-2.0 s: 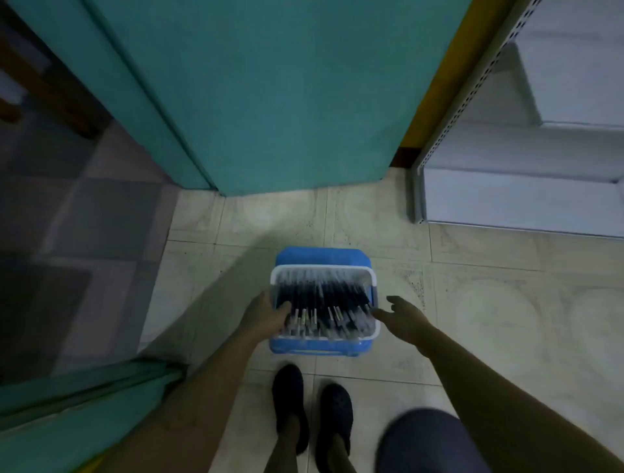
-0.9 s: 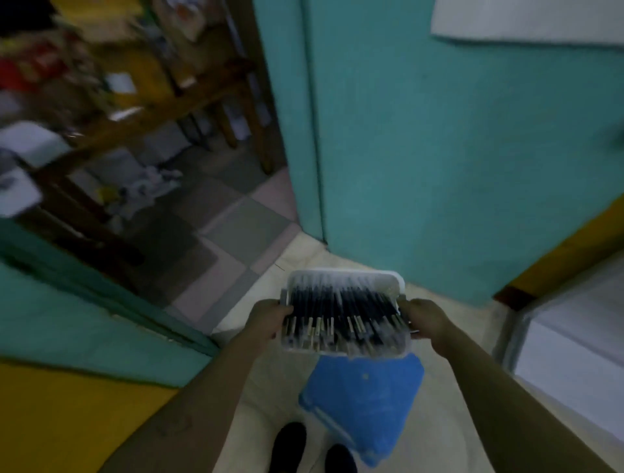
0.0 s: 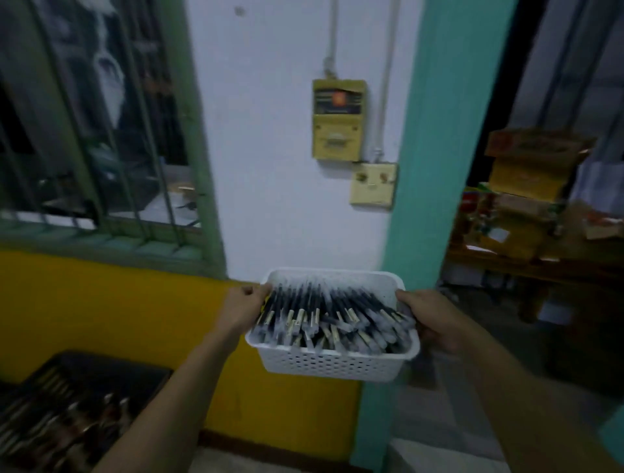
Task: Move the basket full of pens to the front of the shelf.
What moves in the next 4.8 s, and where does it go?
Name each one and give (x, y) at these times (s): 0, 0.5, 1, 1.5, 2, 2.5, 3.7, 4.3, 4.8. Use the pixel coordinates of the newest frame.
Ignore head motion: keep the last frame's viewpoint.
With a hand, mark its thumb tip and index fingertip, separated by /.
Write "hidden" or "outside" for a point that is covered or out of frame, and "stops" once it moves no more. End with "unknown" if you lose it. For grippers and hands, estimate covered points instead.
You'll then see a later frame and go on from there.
white plastic basket of pens: (333, 320) (83, 325) outside outside outside hidden outside outside outside
left hand: (269, 282)/(265, 304) outside outside outside unknown
right hand: (395, 294)/(400, 316) (154, 275)/(159, 291) outside outside outside outside outside outside outside

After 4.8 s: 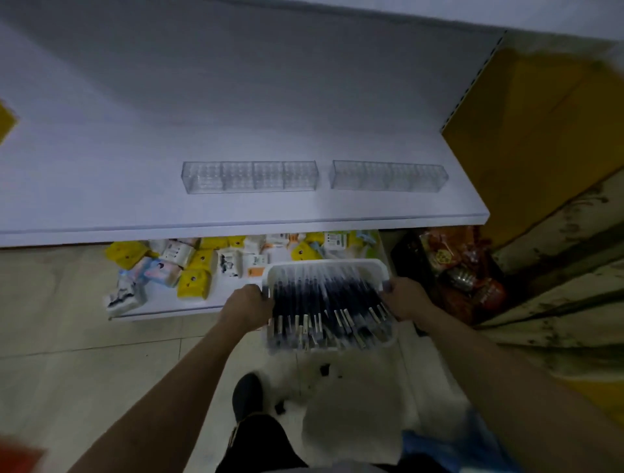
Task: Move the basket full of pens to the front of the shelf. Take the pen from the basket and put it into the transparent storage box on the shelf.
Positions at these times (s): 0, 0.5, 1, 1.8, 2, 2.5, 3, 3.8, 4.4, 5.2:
white plastic basket of pens: (329, 305) (300, 313) (325, 312) (327, 331) (330, 334) (330, 332) (317, 332) stops
left hand: (267, 296)/(258, 314) (242, 299)/(237, 314) (292, 304)/(285, 313) (304, 335)/(300, 342) (309, 343)/(304, 349) (306, 336)/(305, 344) (296, 335)/(297, 335) (295, 331)/(292, 328) (311, 330)/(303, 329) (309, 326)/(309, 328)
right hand: (381, 290)/(392, 304) (346, 299)/(354, 310) (360, 303)/(361, 309) (357, 322)/(357, 328) (361, 323)/(362, 328) (362, 324)/(362, 327) (342, 319)/(341, 325) (332, 320)/(332, 318) (325, 325)/(326, 322) (326, 327)/(329, 330)

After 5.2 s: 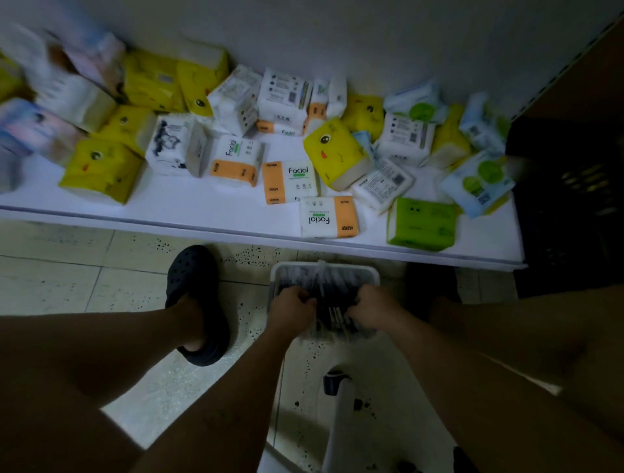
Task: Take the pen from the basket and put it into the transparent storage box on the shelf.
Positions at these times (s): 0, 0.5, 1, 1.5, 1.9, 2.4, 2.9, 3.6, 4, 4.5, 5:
left hand: (313, 299)/(313, 302) (314, 242)/(301, 248) unknown
right hand: (349, 309)/(355, 317) (356, 270)/(360, 257) unknown

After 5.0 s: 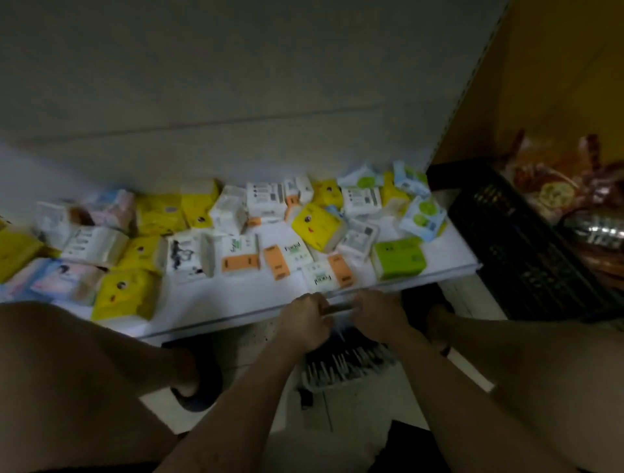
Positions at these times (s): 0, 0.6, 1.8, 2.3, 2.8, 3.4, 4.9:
left hand: (331, 316)/(329, 308) (339, 357)/(340, 360) (325, 344)/(325, 353) (322, 343)/(323, 342) (323, 344)/(323, 339) (298, 293)/(306, 299) unknown
right hand: (348, 310)/(352, 310) (346, 351)/(350, 357) (350, 353)/(344, 355) (358, 368)/(354, 359) (359, 353)/(358, 359) (339, 310)/(325, 320) unknown

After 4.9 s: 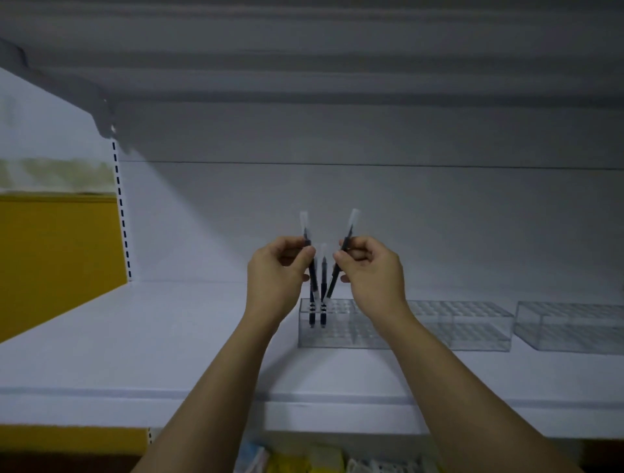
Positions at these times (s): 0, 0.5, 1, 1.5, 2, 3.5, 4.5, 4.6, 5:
black pen with clear cap: (310, 257) (313, 271) (313, 280) (313, 289) stops
black pen with clear cap: (342, 256) (325, 287) stops
left hand: (308, 247)/(308, 242) (315, 261)/(316, 258) (315, 271)/(316, 272) (313, 290)/(301, 267) (456, 425)/(453, 396) outside outside outside outside
right hand: (334, 250)/(339, 244) (314, 289)/(322, 286) (318, 293)/(329, 280) (321, 297)/(338, 266) (464, 438)/(471, 398) outside outside outside outside

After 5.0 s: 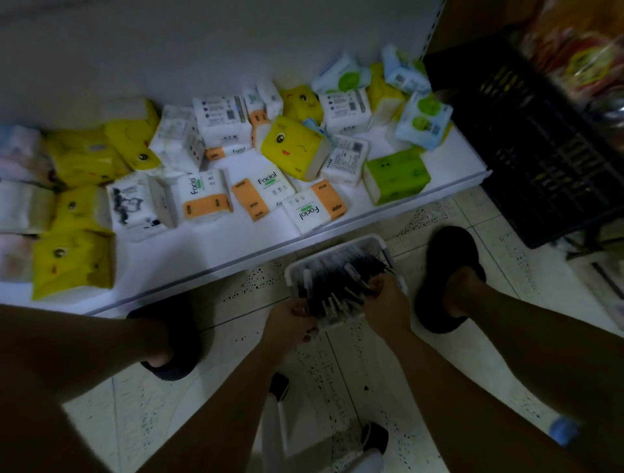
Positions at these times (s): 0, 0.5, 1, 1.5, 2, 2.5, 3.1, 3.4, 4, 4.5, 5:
black pen with clear cap: (309, 295) (299, 250) hidden hidden hidden hidden hidden hidden hidden hidden hidden
black pen with clear cap: (365, 283) (373, 250) hidden hidden hidden hidden hidden hidden hidden hidden hidden
left hand: (317, 320)/(319, 305) (303, 271)/(303, 266) unknown
right hand: (369, 297)/(368, 286) (369, 249)/(360, 252) unknown

